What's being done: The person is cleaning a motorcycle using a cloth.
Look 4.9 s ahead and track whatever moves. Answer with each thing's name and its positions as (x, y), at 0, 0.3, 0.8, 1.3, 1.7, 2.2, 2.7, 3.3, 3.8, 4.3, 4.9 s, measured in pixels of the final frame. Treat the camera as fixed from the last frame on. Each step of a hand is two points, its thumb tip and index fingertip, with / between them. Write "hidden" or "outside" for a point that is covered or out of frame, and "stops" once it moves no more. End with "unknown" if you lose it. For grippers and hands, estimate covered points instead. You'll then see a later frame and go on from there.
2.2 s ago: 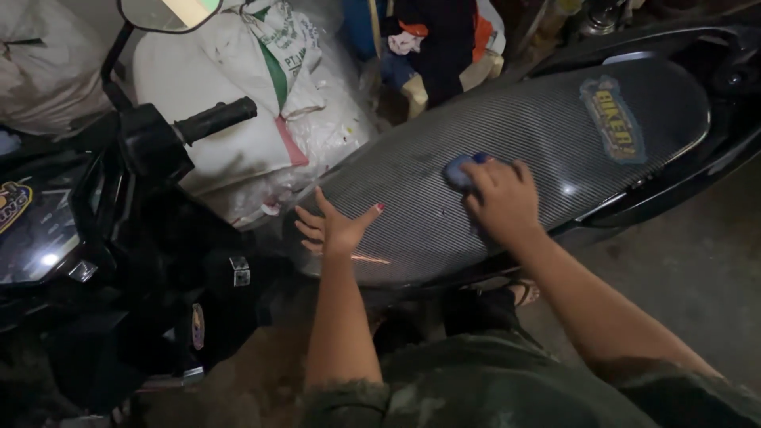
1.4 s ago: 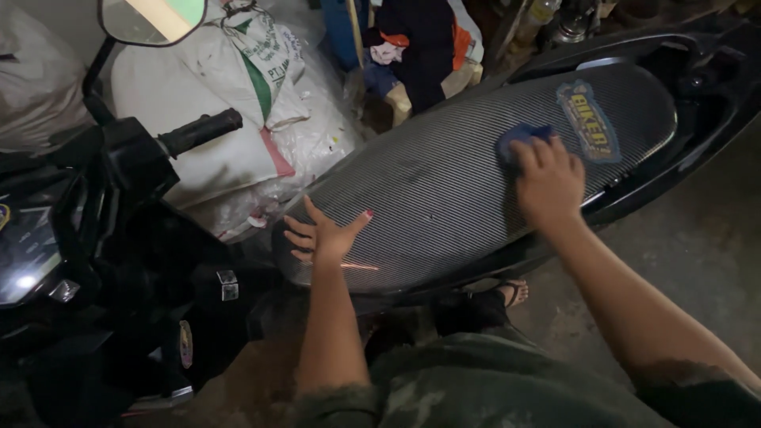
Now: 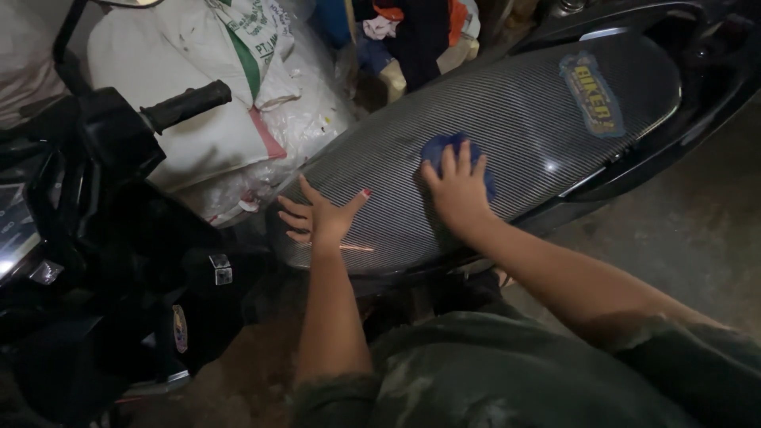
blue cloth: (452, 160) (411, 184) (425, 178) (546, 119) (541, 117) (505, 137) (490, 145) (474, 152) (469, 151) (461, 153) (414, 160)
right hand: (437, 185)/(429, 157) (403, 216)/(393, 184) (421, 211)/(404, 187) (528, 150)/(527, 116) (527, 146)/(527, 112) (496, 164)/(483, 140) (485, 176)/(468, 153) (443, 200)/(450, 164) (441, 201)/(445, 163) (429, 206)/(436, 160) (426, 202)/(398, 172)

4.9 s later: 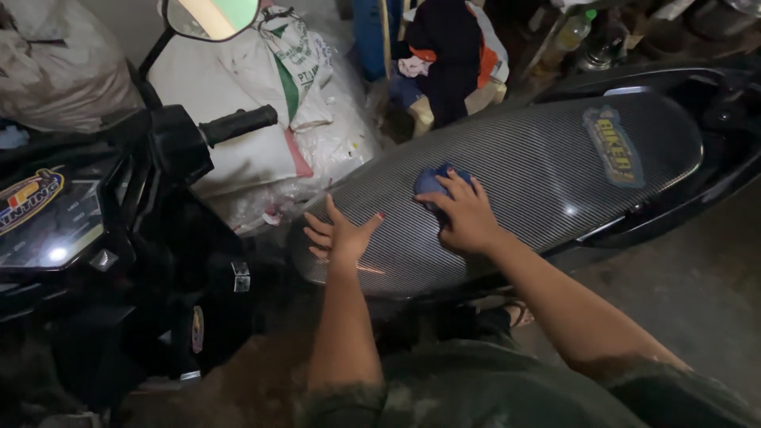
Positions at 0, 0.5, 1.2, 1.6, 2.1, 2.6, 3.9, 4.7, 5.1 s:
blue cloth: (438, 184) (436, 185) (402, 225) (387, 219) (384, 203) (468, 177) (598, 172) stops
left hand: (385, 217)/(324, 196) (385, 217)/(324, 194) (377, 214)/(325, 196) (356, 209)/(322, 198) (355, 211)/(320, 199) (359, 208)/(324, 195) (384, 215)/(336, 197) stops
right hand: (446, 225)/(421, 195) (446, 230)/(418, 201) (412, 258)/(392, 247) (401, 249)/(378, 240) (393, 235)/(371, 220) (456, 209)/(443, 186) (577, 197)/(582, 168) stops

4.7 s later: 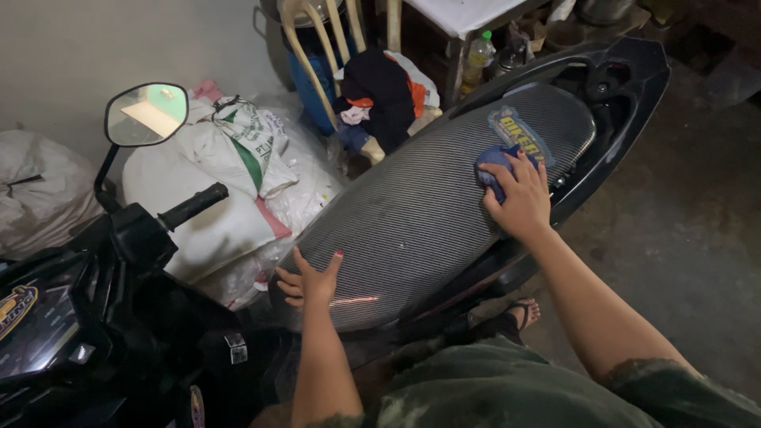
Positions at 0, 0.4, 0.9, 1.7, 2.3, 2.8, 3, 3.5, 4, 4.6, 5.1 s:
blue cloth: (498, 166) (499, 165) (492, 171) (423, 235) (409, 202) (379, 267) (424, 209) (424, 202) (410, 224) (402, 224) (382, 259)
left hand: (343, 255)/(293, 248) (344, 255)/(293, 248) (342, 254)/(292, 247) (343, 256)/(294, 248) (342, 264)/(300, 247) (345, 265)/(299, 247) (342, 264)/(299, 249) (341, 268)/(297, 251) (337, 280)/(308, 258) (333, 285)/(307, 262) (321, 323)/(311, 311)
right hand: (488, 192)/(484, 166) (488, 191)/(484, 165) (480, 199)/(476, 172) (441, 257)/(417, 241) (414, 247)/(392, 231) (399, 300)/(370, 284) (418, 246)/(405, 221) (415, 239)/(400, 219) (407, 253)/(396, 232) (397, 256)/(385, 232) (389, 279)/(371, 273)

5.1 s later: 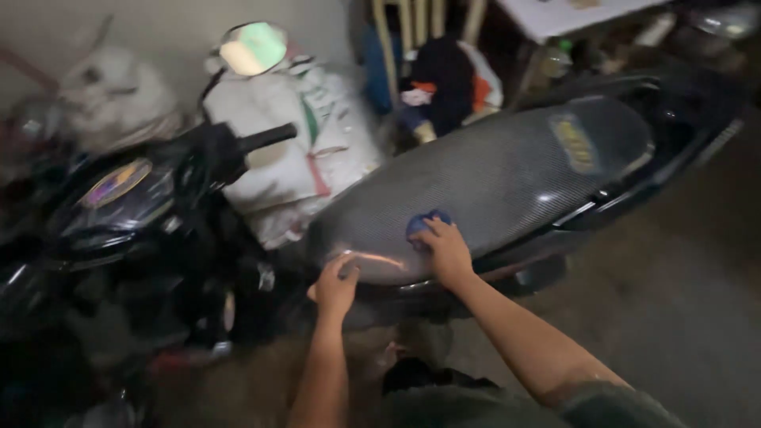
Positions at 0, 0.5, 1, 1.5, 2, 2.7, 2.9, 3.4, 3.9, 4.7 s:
blue cloth: (426, 227) (344, 224) (117, 188) (108, 219) (99, 194) (127, 190) (182, 161) (154, 170) stops
left hand: (356, 270)/(349, 257) (97, 292)/(95, 280) outside (2, 293)/(34, 319) outside outside (3, 294)/(37, 319) outside outside outside
right hand: (427, 246)/(412, 237) (339, 231)/(335, 196) (153, 201)/(114, 176) (151, 228)/(105, 211) (136, 205)/(101, 185) (162, 216)/(118, 198) (194, 179)/(169, 155) (170, 191)/(142, 163) (177, 196)/(146, 167) (174, 190)/(143, 163)

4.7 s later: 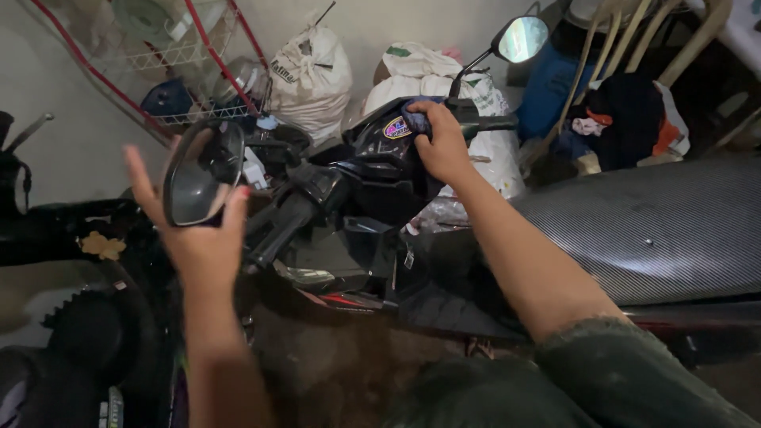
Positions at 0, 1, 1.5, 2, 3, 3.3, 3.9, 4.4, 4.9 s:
blue cloth: (420, 117) (395, 137) (376, 145) (391, 140) (356, 159) (410, 119) (352, 163) (389, 124) (360, 112)
black-framed side mirror: (204, 172) (179, 178) stops
left hand: (240, 188)/(186, 151) (276, 192)/(281, 225) (281, 192)/(290, 225) stops
right hand: (421, 140)/(410, 111) (403, 172)/(386, 144) (387, 176)/(370, 145) (398, 164)/(388, 132) (365, 195)/(348, 159) (410, 135)/(401, 110) (360, 200)/(345, 163) (391, 148)/(378, 118) (367, 155)/(341, 123)

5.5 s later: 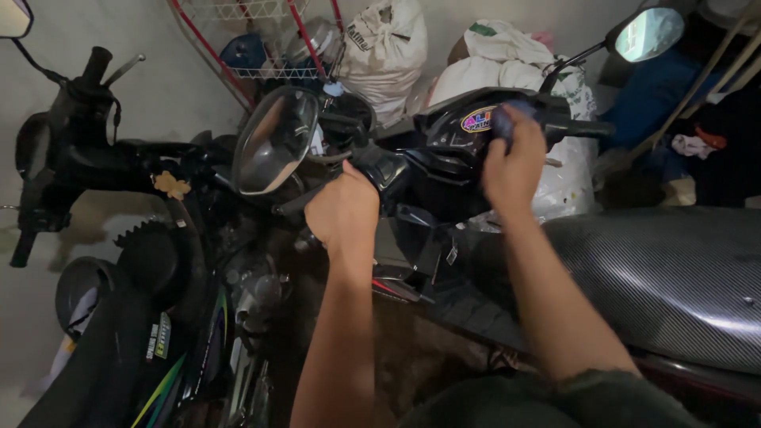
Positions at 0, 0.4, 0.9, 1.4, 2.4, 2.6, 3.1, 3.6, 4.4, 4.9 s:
blue cloth: (509, 120) (455, 157) (512, 169) (403, 160) (423, 146) (480, 156) (460, 154) (501, 165) (464, 139) (471, 153)
right hand: (501, 140)/(508, 106) (444, 196)/(432, 157) (520, 167)/(526, 129) (396, 207)/(375, 167) (409, 193)/(394, 157) (459, 194)/(454, 154) (458, 189)/(450, 147) (504, 164)/(514, 128) (450, 179)/(442, 139) (452, 190)/(448, 149)

